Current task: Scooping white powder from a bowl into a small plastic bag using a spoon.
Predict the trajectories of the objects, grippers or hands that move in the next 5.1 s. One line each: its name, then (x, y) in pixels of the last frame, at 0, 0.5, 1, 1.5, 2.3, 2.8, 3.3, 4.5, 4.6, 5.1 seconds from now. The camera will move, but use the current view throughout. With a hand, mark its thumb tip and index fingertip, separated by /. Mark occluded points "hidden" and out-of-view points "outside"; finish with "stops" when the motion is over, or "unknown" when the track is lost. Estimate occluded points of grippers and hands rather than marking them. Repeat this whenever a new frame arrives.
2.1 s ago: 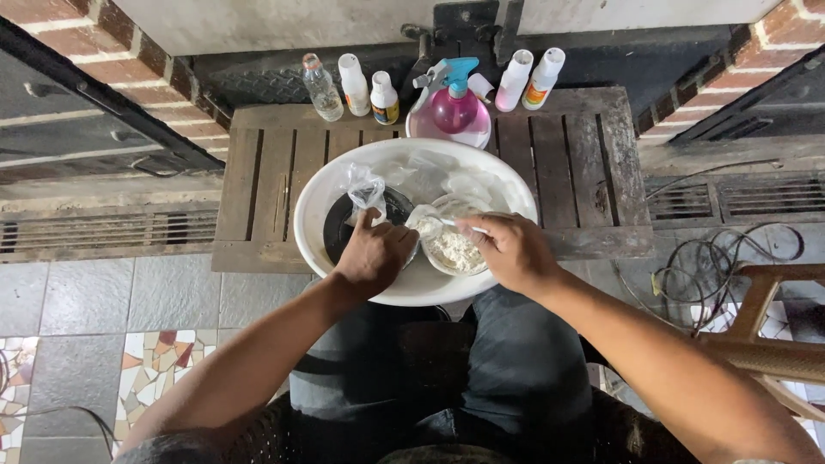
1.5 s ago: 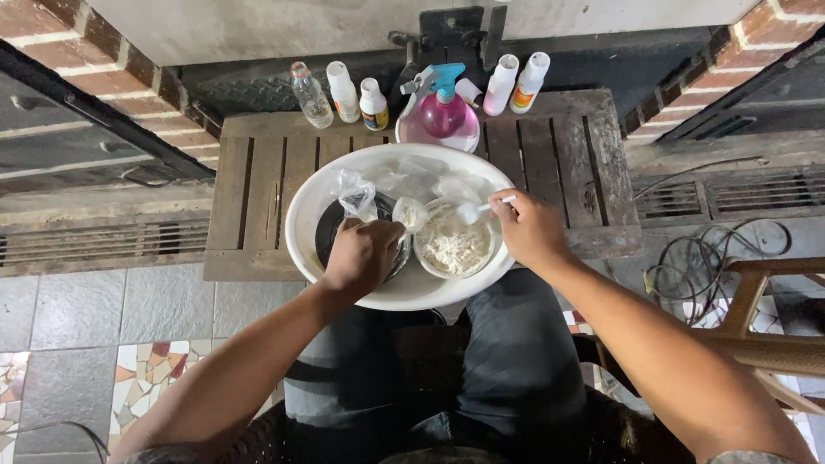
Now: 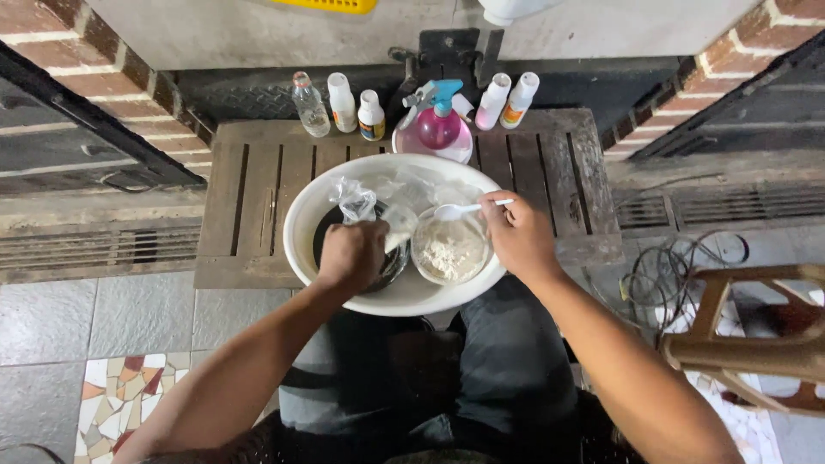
white plastic spoon: (469, 208) (455, 225) (442, 242) (429, 259) (465, 246) (474, 231) (464, 233) (457, 228) (471, 233) (478, 243)
left hand: (377, 236)/(384, 240) (375, 229)/(374, 238) (383, 238)/(379, 249) stops
right hand: (485, 205)/(480, 205) (443, 243)/(435, 240) (443, 253)/(436, 249) (435, 264)/(430, 260) (469, 251)/(463, 246) (476, 229)/(469, 224) (475, 245)/(465, 235) (460, 236)/(455, 226) (478, 233)/(469, 225) (483, 247)/(481, 239)

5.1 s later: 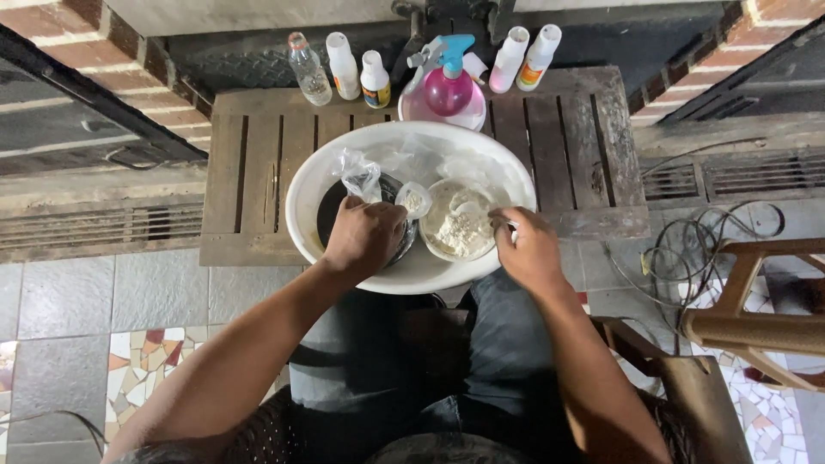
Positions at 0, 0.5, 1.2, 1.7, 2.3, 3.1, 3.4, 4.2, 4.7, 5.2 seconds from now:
white plastic spoon: (490, 218) (491, 227) (484, 226) (487, 226) hidden hidden hidden (500, 237) stops
small clear plastic bag: (412, 201) (416, 202) (416, 203) (420, 206) (421, 208) (425, 209) (425, 209) (415, 213) (420, 218) (420, 227)
left hand: (391, 220)/(395, 228) (397, 221)/(396, 233) (395, 223)/(397, 232) (395, 219)/(402, 222) (394, 217)/(404, 222) (396, 216)/(403, 220) (399, 216)/(407, 221) (404, 216)/(395, 195) (414, 225)/(400, 222) (403, 233)/(398, 230)
right hand: (496, 222)/(494, 214) (497, 233)/(493, 231) (491, 228)/(486, 222) (511, 221)/(518, 217) (440, 224)/(453, 220) (467, 212)/(450, 214) (456, 217)/(447, 210) (431, 213)/(436, 205) (428, 220)/(437, 217) (435, 231)/(441, 222)

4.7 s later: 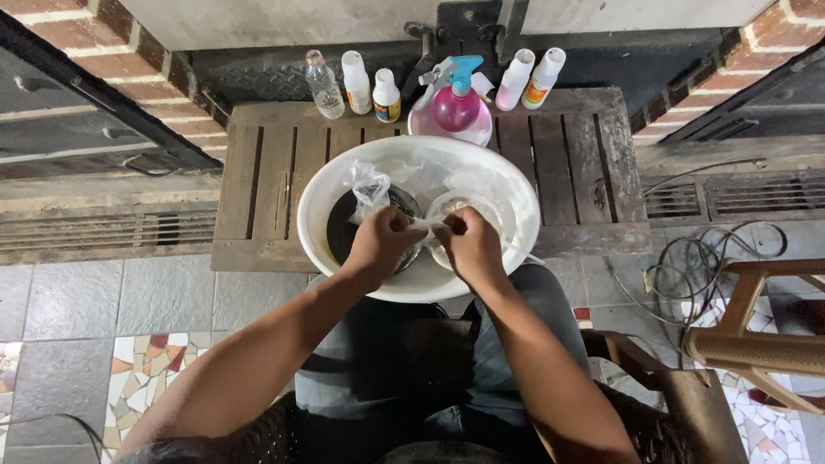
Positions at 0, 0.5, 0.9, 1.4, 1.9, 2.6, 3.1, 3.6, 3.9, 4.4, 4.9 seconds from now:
white plastic spoon: (514, 249) (514, 249) (514, 249) (514, 249) (514, 249) (514, 249) (514, 249) (514, 249) (514, 249) (510, 234) (504, 227)
left hand: (422, 235)/(408, 232) (411, 243)/(406, 240) (411, 241)/(404, 237) (426, 226)/(417, 226) (426, 233)/(410, 221) (416, 243)/(439, 243) (417, 237)/(420, 229) (399, 234)/(407, 225) (405, 236)/(414, 216) (408, 238)/(414, 211) (408, 231)/(418, 220)
right hand: (436, 231)/(445, 228) (442, 242)/(448, 234) (442, 246)/(457, 243) (451, 231)/(455, 225) (445, 227)/(451, 224) (454, 234)/(462, 214) (446, 235)/(440, 234) (495, 246)/(494, 208) (517, 273)/(516, 233) (521, 259)/(521, 246) (502, 240)/(492, 230)

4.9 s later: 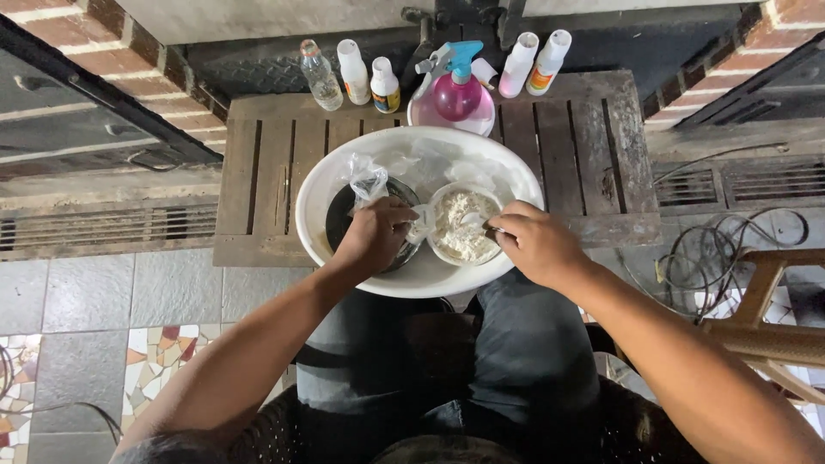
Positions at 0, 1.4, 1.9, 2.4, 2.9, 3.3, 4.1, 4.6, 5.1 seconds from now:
white plastic spoon: (489, 226) (515, 183) (514, 184) (525, 181) (471, 218) (512, 186) (520, 187) (460, 203) (488, 189)
small clear plastic bag: (418, 224) (429, 225) (428, 221) (429, 222) (434, 225) (427, 220) stops
right hand: (501, 234)/(491, 223) (514, 181)/(514, 190) (515, 181)/(511, 193) (541, 169)/(527, 176) (475, 223)/(468, 222) (518, 181)/(516, 187) (537, 173)/(526, 184) (487, 201)/(478, 208) (508, 194)/(499, 193)

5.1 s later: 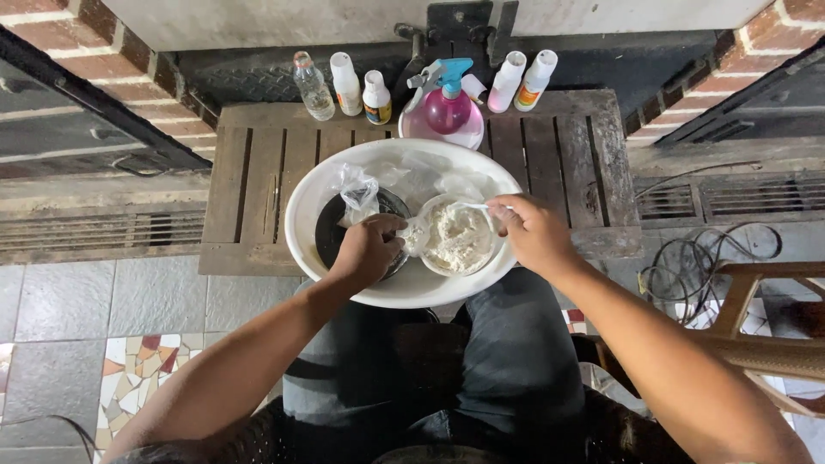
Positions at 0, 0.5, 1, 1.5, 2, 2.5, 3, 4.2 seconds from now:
right hand: (497, 207)/(488, 206) (495, 204)/(490, 206) (503, 198)/(500, 201) (494, 218)/(492, 215) (497, 213)/(498, 207) (495, 209)/(496, 210) (507, 196)/(504, 210) (516, 192)/(503, 202)

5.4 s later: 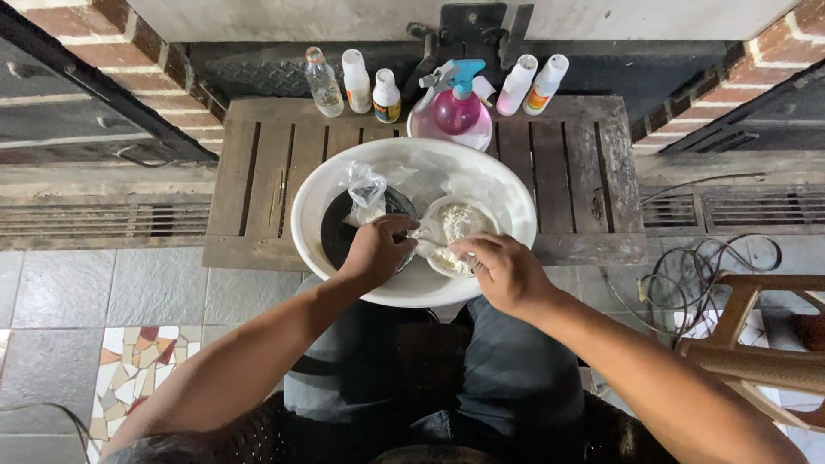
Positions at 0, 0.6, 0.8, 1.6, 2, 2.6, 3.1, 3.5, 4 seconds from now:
white plastic spoon: (443, 246) (486, 209) (492, 212) (501, 206) (507, 207) (460, 236) (496, 210) (497, 210) (504, 208)
right hand: (461, 251)/(452, 252) (501, 216)/(491, 211) (504, 209)/(500, 205) (522, 195)/(511, 201) (539, 191)/(522, 198) (474, 240)/(465, 239) (511, 198)/(506, 206) stops

